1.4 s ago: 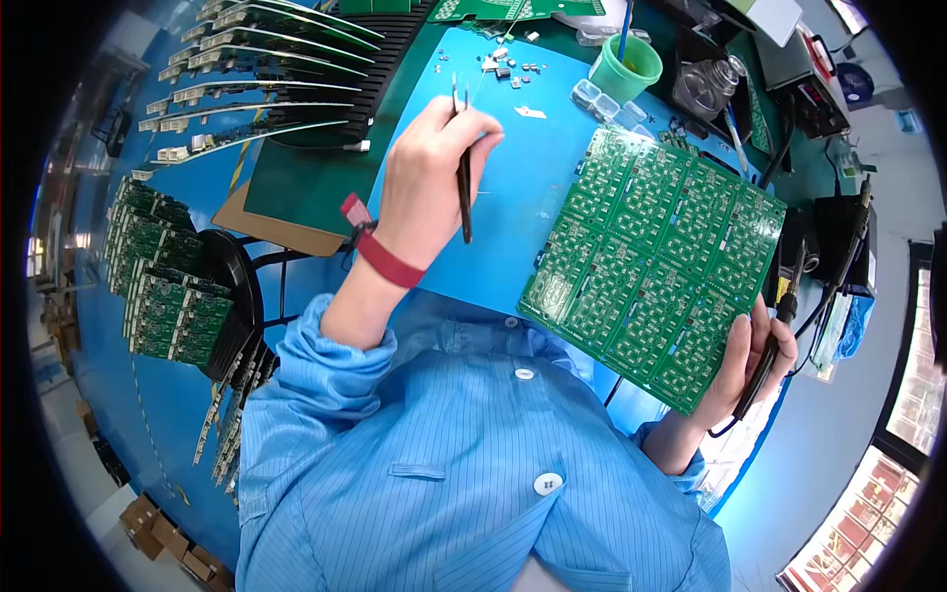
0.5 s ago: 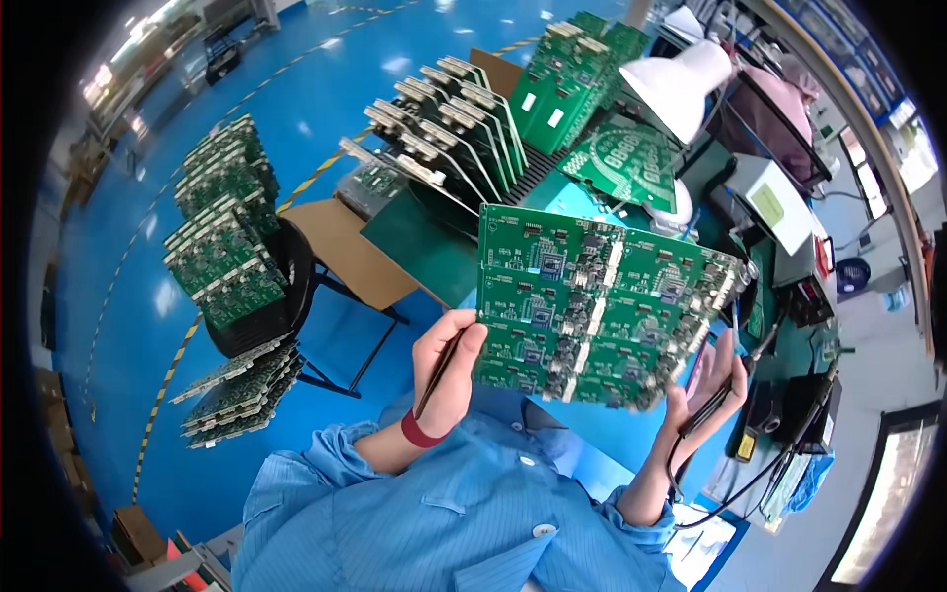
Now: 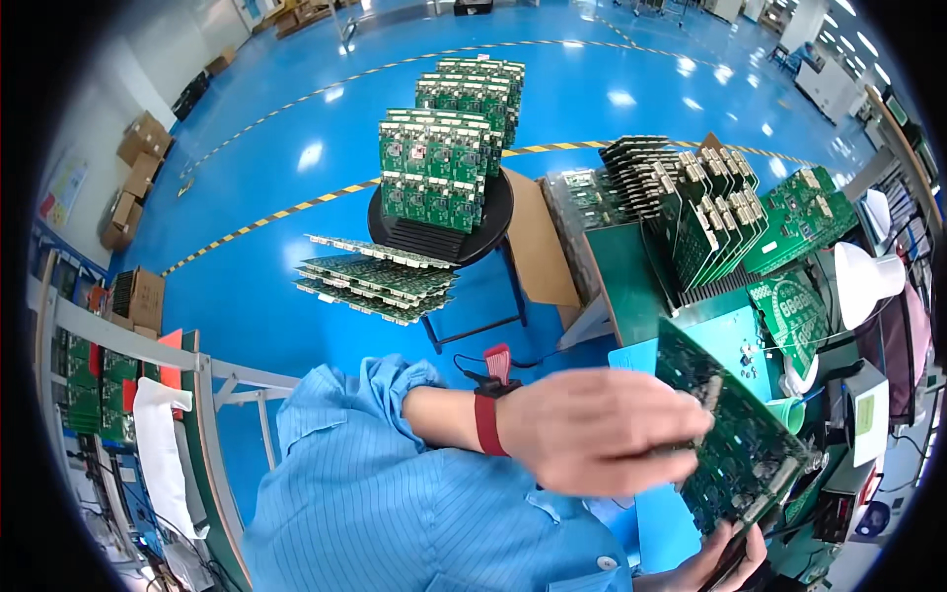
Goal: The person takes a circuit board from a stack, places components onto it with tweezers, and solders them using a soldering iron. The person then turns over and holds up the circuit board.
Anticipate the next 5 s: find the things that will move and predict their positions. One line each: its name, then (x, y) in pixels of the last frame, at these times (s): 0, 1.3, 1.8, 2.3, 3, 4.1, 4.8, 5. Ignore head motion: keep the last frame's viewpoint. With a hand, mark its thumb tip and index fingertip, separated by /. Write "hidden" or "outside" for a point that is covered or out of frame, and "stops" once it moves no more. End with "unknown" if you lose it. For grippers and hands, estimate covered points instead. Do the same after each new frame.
green circuit board panel: (728, 437) (417, 223) (414, 231) (412, 231) (401, 243) stops
green circuit board panel: (432, 178) (432, 178) (432, 178) (432, 178) (432, 178) (373, 69) (672, 493) (664, 482)
black tweezers: (666, 445) (337, 228) (334, 236) (337, 229) (339, 202) hidden (692, 422) (646, 416)
soldering iron: (734, 551) (750, 504) (748, 499) (748, 500) (751, 500) hidden (718, 555) (721, 546)
left hand: (652, 438)/(678, 434) (367, 199)/(372, 191) (366, 214)/(371, 209) (362, 209)/(369, 203) (371, 210)/(377, 212) (186, 104)/(174, 76) (714, 426)/(721, 429) (662, 416)/(676, 419)
right hand: (723, 522)/(744, 529) (754, 508)/(742, 495) (749, 504)/(738, 490) (747, 507)/(737, 493) (746, 510)/(735, 495) (734, 559)/(736, 542) (689, 531)/(714, 543) (694, 528)/(719, 533)

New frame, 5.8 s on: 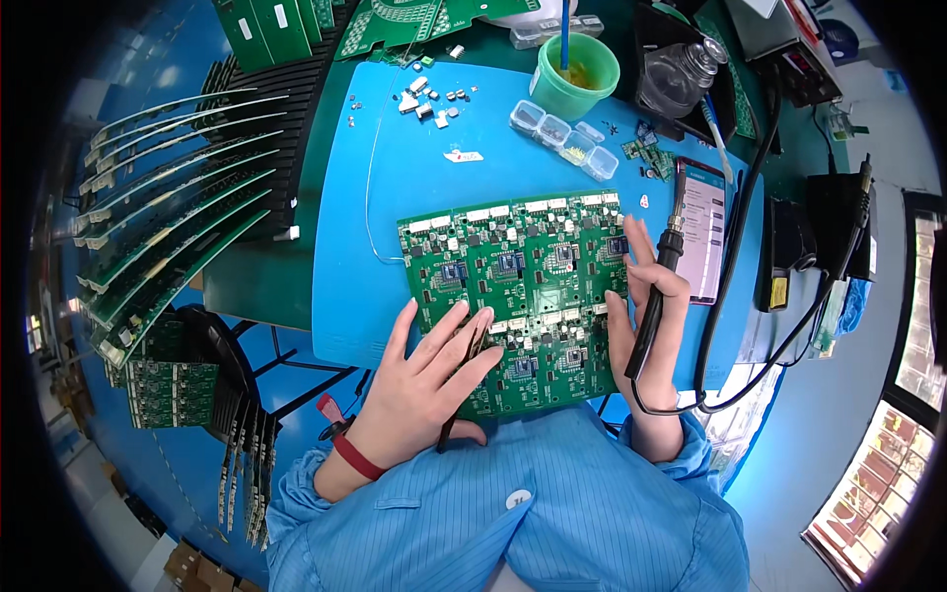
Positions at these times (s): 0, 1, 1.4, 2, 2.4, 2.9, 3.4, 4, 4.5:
green circuit board panel: (518, 303) (545, 329) (545, 383) (536, 299) (538, 308) stops
black tweezers: (465, 382) (405, 421) (450, 489) (559, 394) (424, 333) (426, 329) (427, 338) (408, 324) (480, 312)
soldering iron: (663, 269) (734, 344) (730, 337) (685, 283) (670, 306) (662, 305) stops
left hand: (485, 432)/(492, 354) (477, 434)/(468, 358) (492, 487)/(492, 451) (571, 418)/(576, 376) (468, 322)/(477, 284) (467, 316)/(481, 292) (475, 313)/(487, 299) (464, 303)/(476, 289) (490, 302)/(505, 276)
right hand: (611, 293)/(632, 271) (644, 434)/(693, 367) (721, 389)/(715, 357) (636, 296)/(653, 286) (619, 320)/(634, 314) (625, 346)/(629, 323) unknown

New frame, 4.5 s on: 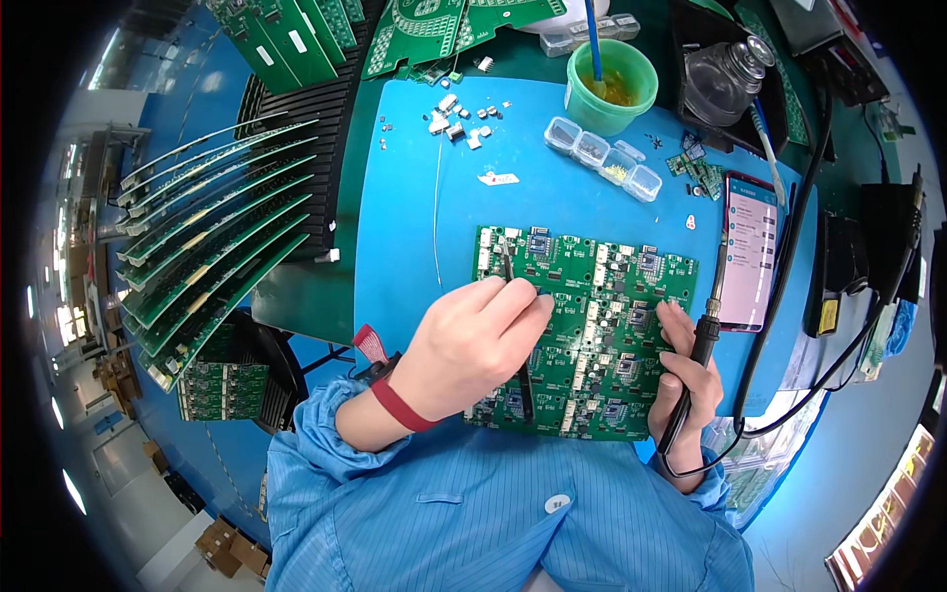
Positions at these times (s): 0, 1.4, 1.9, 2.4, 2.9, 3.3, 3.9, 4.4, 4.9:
black tweezers: (518, 337) (489, 207) (387, 288) (414, 349) (464, 343) (474, 328) (486, 312) stops
soldering iron: (704, 337) (708, 337) (650, 372) (801, 368) (870, 335) (866, 375) (639, 375) (634, 375) (620, 376)
thin solder wire: (436, 210) (436, 210) (436, 210) (447, 213) (466, 203) (463, 190) (479, 182) stops
left hand: (529, 326)/(544, 303) (483, 201)/(493, 190) (414, 230)/(415, 224) (438, 323)/(452, 308) (491, 314)/(503, 301) (492, 314)/(514, 284) (503, 306)/(522, 277) (503, 307)/(523, 276) (496, 304)/(522, 271)
right hand: (658, 380)/(669, 352) (666, 374)/(670, 349) (585, 453)/(614, 410) (803, 425)/(800, 351) (873, 341)/(876, 326) (874, 402)/(873, 375) (628, 394)/(657, 373) (624, 391)/(654, 369) (602, 396)/(631, 376)

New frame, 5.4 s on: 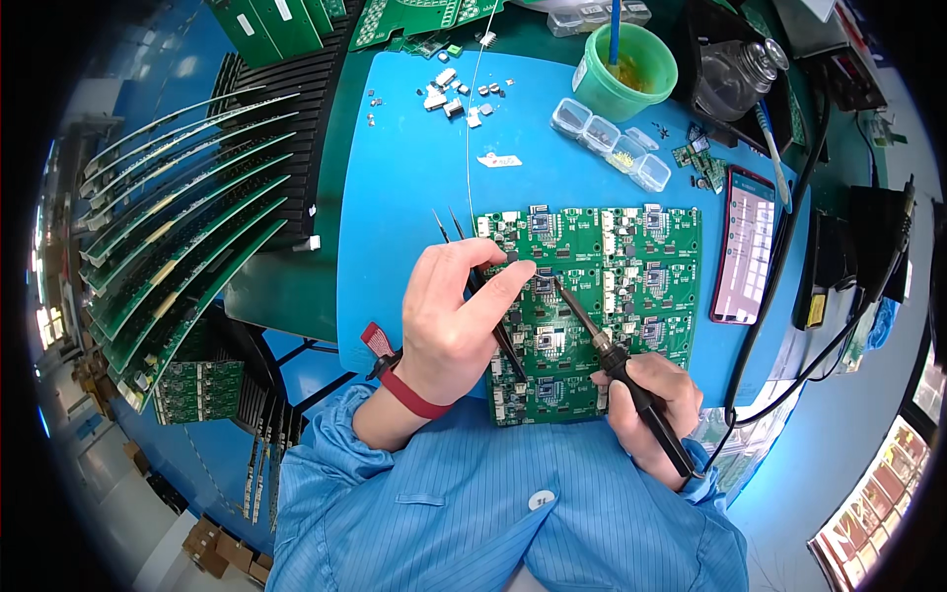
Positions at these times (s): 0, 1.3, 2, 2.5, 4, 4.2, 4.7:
black tweezers: (484, 299) (498, 311) (500, 313) (503, 314) (490, 324) (473, 330) (454, 334)
soldering iron: (618, 367) (620, 367) (619, 369) (618, 368) (650, 380) (753, 360) (846, 325)
thin solder wire: (469, 166) (481, 165) (486, 167) (484, 168) (469, 167) (491, 167) (437, 165)
left hand: (488, 296)/(522, 262) (501, 305)/(540, 271) (502, 303)/(537, 276) (504, 300)/(533, 277) (504, 296)/(527, 281) (512, 287)/(515, 269) (474, 311)/(501, 271)
right hand: (600, 385)/(631, 368) (606, 380)/(637, 364) (606, 383)/(635, 369) (606, 380)/(635, 365) (642, 400)/(671, 378) (762, 385)/(770, 372) (847, 328)/(850, 320)

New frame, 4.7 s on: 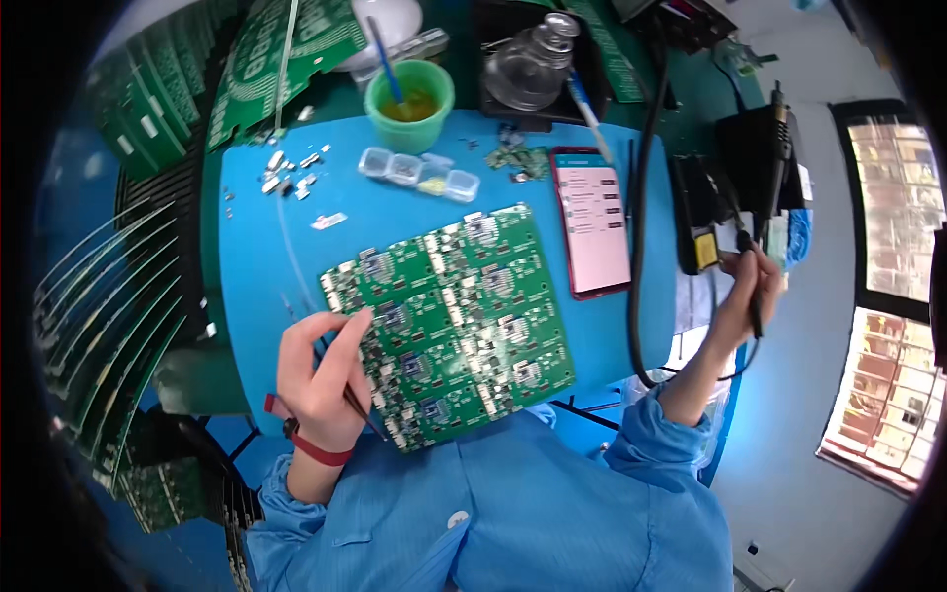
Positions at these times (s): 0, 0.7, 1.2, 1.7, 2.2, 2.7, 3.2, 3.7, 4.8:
black tweezers: (339, 377) (359, 364) (359, 362) (368, 362) (376, 363) (377, 362) (363, 362) stops
soldering iron: (747, 252) (519, 363) (511, 364) (518, 368) (504, 376) (502, 378) (501, 379) (501, 378) (760, 255)
thin solder wire: (287, 237) (312, 237) (314, 237) (325, 233) (331, 233) (331, 233) (312, 235) stops
left hand: (354, 354)/(360, 312) (373, 356)/(373, 312) (378, 359)/(377, 311) (382, 356)/(389, 315) (384, 355)/(396, 312) (384, 358)/(398, 314) (373, 352)/(383, 308) (376, 354)/(384, 309) (379, 356)/(386, 323)
right hand: (749, 254)/(750, 246) (537, 376)/(534, 354) (527, 373)/(524, 354) (537, 383)/(536, 359) (509, 395)/(516, 371) (501, 399)/(514, 374) (503, 394)/(512, 371) (504, 390)/(510, 371) (767, 260)/(765, 250)

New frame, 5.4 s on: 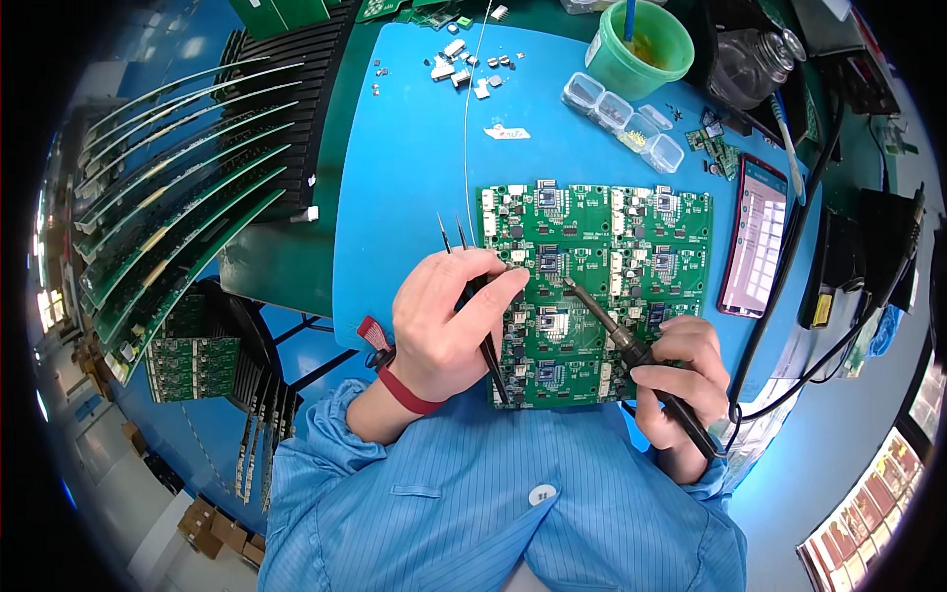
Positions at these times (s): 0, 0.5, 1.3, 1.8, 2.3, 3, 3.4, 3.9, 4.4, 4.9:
black tweezers: (476, 311) (476, 310) (437, 332) (491, 320) (496, 306) (494, 307) (459, 305) (434, 313) (430, 335) (473, 338)
soldering iron: (638, 355) (638, 356) (851, 344) (864, 348) (637, 361) (647, 358) (849, 362) (844, 326) (856, 334) (726, 292)
thin solder wire: (466, 155) (463, 155) (405, 148) (480, 151) (481, 150) (477, 152) (441, 141) (423, 137) (427, 168) (469, 147)
left hand: (490, 292)/(519, 272) (491, 292)/(517, 271) (461, 302)/(476, 272) (504, 305)/(527, 281) (514, 291)/(537, 276) (505, 299)/(534, 270) (499, 278)/(502, 267) (464, 272)/(472, 257) (451, 292)/(453, 282) (491, 298)/(487, 295)
right hand: (636, 378)/(637, 368) (639, 379)/(635, 367) (856, 342)/(855, 348) (871, 352)/(867, 351) (629, 377)/(637, 369) (637, 377)/(648, 370) (847, 341)/(870, 331) (816, 302)/(861, 300) (834, 339)/(862, 339) (684, 308)/(703, 288)

